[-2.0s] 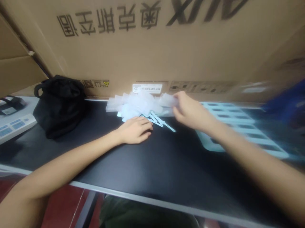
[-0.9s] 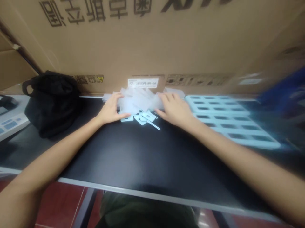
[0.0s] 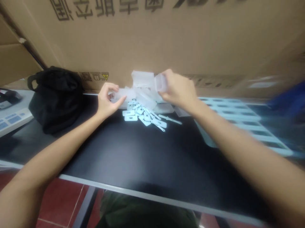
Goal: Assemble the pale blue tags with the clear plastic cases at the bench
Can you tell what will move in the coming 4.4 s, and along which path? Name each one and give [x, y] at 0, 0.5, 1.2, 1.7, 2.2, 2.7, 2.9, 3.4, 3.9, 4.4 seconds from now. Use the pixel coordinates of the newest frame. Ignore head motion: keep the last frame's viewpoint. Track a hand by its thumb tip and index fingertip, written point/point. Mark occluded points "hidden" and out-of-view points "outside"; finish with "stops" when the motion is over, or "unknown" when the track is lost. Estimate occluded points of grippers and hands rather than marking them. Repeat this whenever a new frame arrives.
clear plastic case: [161, 83] [174, 87] [169, 119] [178, 124] [176, 137] [174, 134] [173, 128] [168, 129] [175, 125] [177, 134]
clear plastic case: [119, 96] [119, 104] [119, 116] [124, 110] [112, 119] [119, 118] [120, 114] stops
heap of clear plastic cases: [142, 92] [142, 99] stops
left hand: [126, 97]/[117, 93] [124, 110]/[117, 104] [117, 123]/[118, 112] [125, 116]/[125, 106] [106, 120]/[112, 116] [115, 123]/[122, 115] [117, 119]/[123, 114] [134, 131]/[138, 129] [164, 148]/[158, 142] [157, 153]/[156, 145]
right hand: [160, 91]/[161, 77] [175, 91]/[173, 83] [164, 123]/[169, 119] [174, 129]/[176, 126] [175, 139]/[176, 136] [177, 132]/[174, 130] [177, 128]/[173, 124] [181, 127]/[170, 126] [181, 128]/[173, 122] [185, 139]/[184, 132]

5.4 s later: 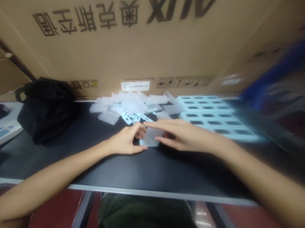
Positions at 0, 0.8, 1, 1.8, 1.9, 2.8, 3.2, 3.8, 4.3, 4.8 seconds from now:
clear plastic case: [152, 136] [145, 138] [145, 137] [143, 136] [144, 135] [138, 129] [137, 128] [137, 128] [144, 132] [144, 134]
pale blue slotted tag: [146, 144] [143, 145] [143, 145] [151, 148] [157, 141] [148, 124] [146, 122] [147, 124] [145, 125] [144, 127]
pale blue stick: hidden hidden hidden [151, 126] [152, 128] [173, 121] [172, 117] [160, 124] [148, 122] [146, 123]
left hand: [147, 150]/[145, 133] [146, 148]/[143, 136] [145, 148]/[146, 135] [142, 139]/[144, 123] [141, 139]/[143, 125] [140, 135]/[138, 126] [140, 134]/[137, 126] [140, 133]/[138, 126] [142, 138]/[140, 129] [144, 140]/[143, 134]
right hand: [158, 137]/[142, 126] [150, 142]/[139, 132] [149, 143]/[139, 131] [156, 128]/[152, 127] [157, 128]/[151, 126] [163, 123]/[167, 120] [156, 122]/[163, 116] [146, 130]/[152, 111] [140, 137]/[141, 117] [139, 136]/[142, 123]

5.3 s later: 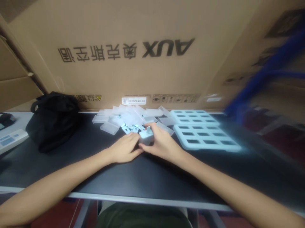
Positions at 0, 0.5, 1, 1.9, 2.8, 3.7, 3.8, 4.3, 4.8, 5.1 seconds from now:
clear plastic case: [147, 139] [182, 102] [183, 107] [179, 109] stops
pale blue slotted tag: [146, 133] [186, 95] [185, 101] [180, 103] stops
pale blue stick: [148, 129] [191, 88] [189, 97] [184, 99] stops
clear plastic case: [165, 129] [165, 129] [165, 129] [165, 129] [165, 129] hidden hidden hidden hidden [165, 136]
pale blue slotted tag: hidden hidden hidden hidden hidden hidden hidden [135, 132] [148, 150] [145, 151]
left hand: [142, 149]/[138, 147] [142, 151]/[143, 147] [142, 151]/[142, 147] [142, 151]/[143, 147] [142, 151]/[142, 147] [135, 142]/[139, 143] [134, 141]/[139, 142] [132, 139]/[136, 139] [140, 154]/[142, 157] [143, 157]/[147, 150]
right hand: [142, 144]/[144, 129] [176, 106]/[182, 92] [177, 108]/[186, 100] [174, 111]/[185, 101] [162, 121]/[165, 117] [149, 140]/[147, 133] [147, 143]/[146, 138] [151, 139]/[153, 137] [153, 133]/[152, 134] [161, 139]/[159, 128]

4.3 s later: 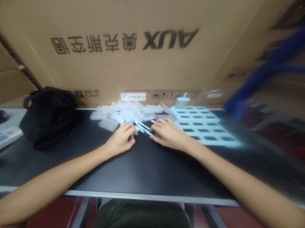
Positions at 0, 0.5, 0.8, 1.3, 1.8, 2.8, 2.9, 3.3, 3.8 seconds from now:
clear plastic case: hidden hidden [165, 132] [167, 132] [155, 141] [145, 144] [146, 143] [141, 135] [139, 130]
pale blue slotted tag: [135, 129] [148, 147] [145, 148] [144, 147] [146, 150] [144, 152] [144, 152] [144, 146] [144, 142]
left hand: [131, 136]/[136, 136] [139, 151]/[142, 154] [143, 154]/[147, 147] [145, 152]/[146, 141] [144, 157]/[143, 144] [143, 155]/[142, 142] [143, 154]/[142, 143] [142, 147]/[142, 132] [140, 144]/[140, 126]
right hand: [151, 136]/[153, 134] [153, 130]/[151, 130] [161, 135]/[159, 125] [163, 141]/[167, 135] [158, 142]/[159, 140] [151, 151]/[136, 134] [152, 154]/[138, 130] [153, 134]/[148, 133] [159, 133]/[154, 130]

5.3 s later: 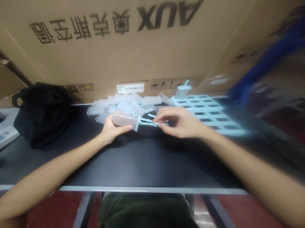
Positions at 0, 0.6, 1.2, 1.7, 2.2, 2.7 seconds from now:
clear plastic case: [125, 120] [132, 130] [135, 133] [171, 108] [193, 92] [193, 92]
pale blue slotted tag: [138, 124] [145, 127] [145, 128] [177, 102] [197, 85] [197, 85]
pale blue stick: [149, 124] [154, 125] [152, 123] [185, 94] [202, 80] [202, 80]
left hand: [132, 128]/[124, 119] [138, 139]/[138, 134] stops
right hand: [159, 126]/[155, 126] [148, 128]/[152, 127] [134, 143]/[136, 121] unknown

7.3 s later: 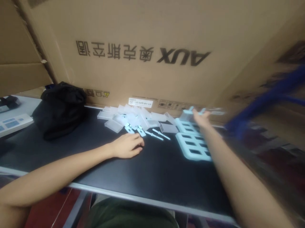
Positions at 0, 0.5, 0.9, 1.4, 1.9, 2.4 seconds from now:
pale blue slotted tag: [142, 132] [142, 132] [142, 132] [142, 132] [143, 132] [145, 146]
left hand: [141, 148]/[142, 147] [141, 148]/[142, 146] [141, 149]/[142, 147] [141, 144]/[141, 142] [141, 143]/[143, 137] [142, 152]/[143, 151]
right hand: [191, 107]/[200, 109] [190, 110]/[202, 112] [206, 103]/[211, 101] [162, 137]/[160, 138] [168, 133]/[165, 128] [165, 134]/[163, 127]

